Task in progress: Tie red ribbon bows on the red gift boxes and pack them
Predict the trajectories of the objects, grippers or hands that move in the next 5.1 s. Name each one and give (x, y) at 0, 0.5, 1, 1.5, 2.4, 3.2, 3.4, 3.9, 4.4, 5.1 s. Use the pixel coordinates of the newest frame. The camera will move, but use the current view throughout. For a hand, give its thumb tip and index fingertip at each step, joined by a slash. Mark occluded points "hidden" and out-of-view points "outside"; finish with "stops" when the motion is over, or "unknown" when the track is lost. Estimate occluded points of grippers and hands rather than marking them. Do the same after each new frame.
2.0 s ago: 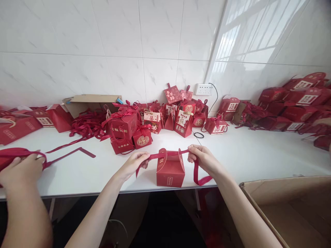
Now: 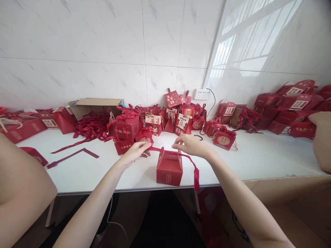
red satin ribbon: (176, 154) (188, 166) (188, 168) (188, 172) (184, 170) (172, 154) (172, 154) (172, 155) (181, 151) (170, 155)
left hand: (153, 144)/(151, 148) (166, 152)/(166, 152) (171, 157)/(174, 159) (170, 156)/(172, 158) (160, 152)/(159, 159) (159, 148)/(154, 157) (161, 145)/(155, 153) (162, 137)/(153, 143) (161, 151)/(156, 157) (157, 144)/(151, 148)
right hand: (172, 146)/(174, 151) (180, 153)/(186, 162) (184, 141)/(183, 138) (168, 86)/(171, 78) (180, 153)/(185, 165) (182, 150)/(185, 156) (180, 151)/(186, 160) (180, 152)/(183, 159) (183, 142)/(188, 151) (181, 151)/(184, 158)

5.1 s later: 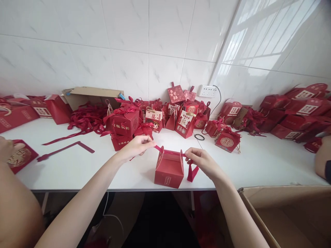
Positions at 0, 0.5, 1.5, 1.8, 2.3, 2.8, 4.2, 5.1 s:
small red gift box with rounded flaps: (169, 170) (170, 170) (170, 170) (170, 170) (167, 169) (167, 172) (167, 179) (168, 177)
red satin ribbon: (172, 156) (169, 153) (184, 153) (185, 154) (179, 153) (181, 143) (176, 119) (173, 128)
left hand: (157, 143)/(151, 147) (164, 133)/(158, 137) (160, 139)/(155, 143) (161, 145)/(153, 150) (156, 120)/(149, 128) (155, 111)/(151, 119) (182, 116)/(177, 118) (180, 121)/(179, 123)
right hand: (184, 153)/(187, 160) (182, 157)/(184, 165) (210, 142)/(210, 153) (219, 137)/(220, 147) (211, 134)/(211, 143) (201, 117)/(192, 123) (183, 112)/(182, 117) (174, 133)/(174, 128)

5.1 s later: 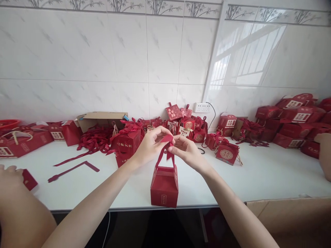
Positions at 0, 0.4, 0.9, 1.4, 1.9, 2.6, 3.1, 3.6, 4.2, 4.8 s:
red satin ribbon: (168, 143) (168, 141) (170, 142) (168, 164) (168, 173) (170, 175) (170, 178) (171, 179) (166, 176) (170, 173)
left hand: (172, 138)/(172, 139) (173, 137)/(172, 138) (162, 136)/(161, 137) (138, 157)/(133, 161) (135, 171)/(132, 174) (158, 176)/(152, 186) (155, 173)/(148, 184) (155, 177)/(148, 189) (155, 173)/(158, 170) (168, 167)/(172, 172)
right hand: (169, 148)/(169, 143) (172, 143)/(169, 140) (179, 136)/(177, 130) (204, 159)/(207, 158) (219, 180)/(221, 177) (181, 173)/(187, 186) (186, 177)/(189, 189) (188, 179)/(191, 188) (169, 169)/(166, 173) (170, 173)/(168, 173)

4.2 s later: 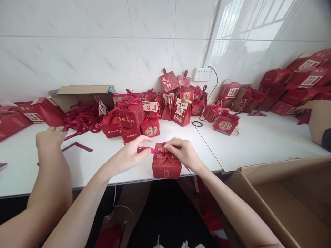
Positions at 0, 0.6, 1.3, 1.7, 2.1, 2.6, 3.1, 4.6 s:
small red gift box with rounded flaps: (167, 163) (167, 165) (166, 164) (167, 165) (167, 165) (167, 164) (167, 165) (170, 170)
red satin ribbon: (162, 152) (166, 149) (164, 148) (166, 148) (167, 149) (167, 150) (168, 156) (171, 158)
left hand: (150, 150)/(152, 147) (164, 143)/(168, 149) (163, 148)/(163, 150) (167, 149)/(169, 152) (164, 145)/(169, 151) (159, 142)/(161, 152) (158, 156)/(159, 159) (166, 158)/(167, 154)
right hand: (165, 145)/(162, 149) (166, 149)/(164, 149) (166, 148)/(172, 148) (168, 147)/(171, 149) (171, 150)/(171, 149) (177, 149)/(173, 152) (187, 158)/(178, 161) (159, 147)/(160, 149)

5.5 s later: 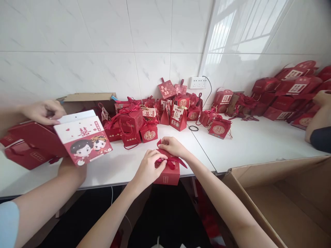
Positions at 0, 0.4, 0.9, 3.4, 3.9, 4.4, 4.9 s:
small red gift box with rounded flaps: (169, 169) (172, 169) (177, 172) hidden (182, 163) (181, 165) (179, 165)
red satin ribbon: (170, 159) (172, 160) (177, 164) hidden (181, 163) (181, 162) (179, 162)
flat red and white box with cartoon couple: (83, 138) (83, 138) (107, 152) (282, 97) (274, 112) (266, 126) (266, 126)
right hand: (158, 145)/(159, 147) (165, 134)/(166, 135) (113, 149)/(103, 127) (296, 95)/(304, 99) unknown

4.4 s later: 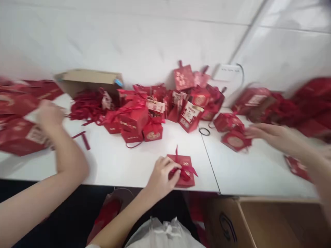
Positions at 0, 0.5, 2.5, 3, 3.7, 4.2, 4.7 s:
small red gift box with rounded flaps: (182, 172) (181, 171) (171, 174) (171, 174) (171, 174) (170, 177) (171, 178)
red satin ribbon: (183, 169) (181, 167) (171, 172) (171, 172) (171, 172) (170, 174) (172, 176)
left hand: (178, 170)/(182, 170) (172, 166)/(163, 172) unknown
right hand: (246, 126)/(242, 132) (200, 159)/(196, 169) unknown

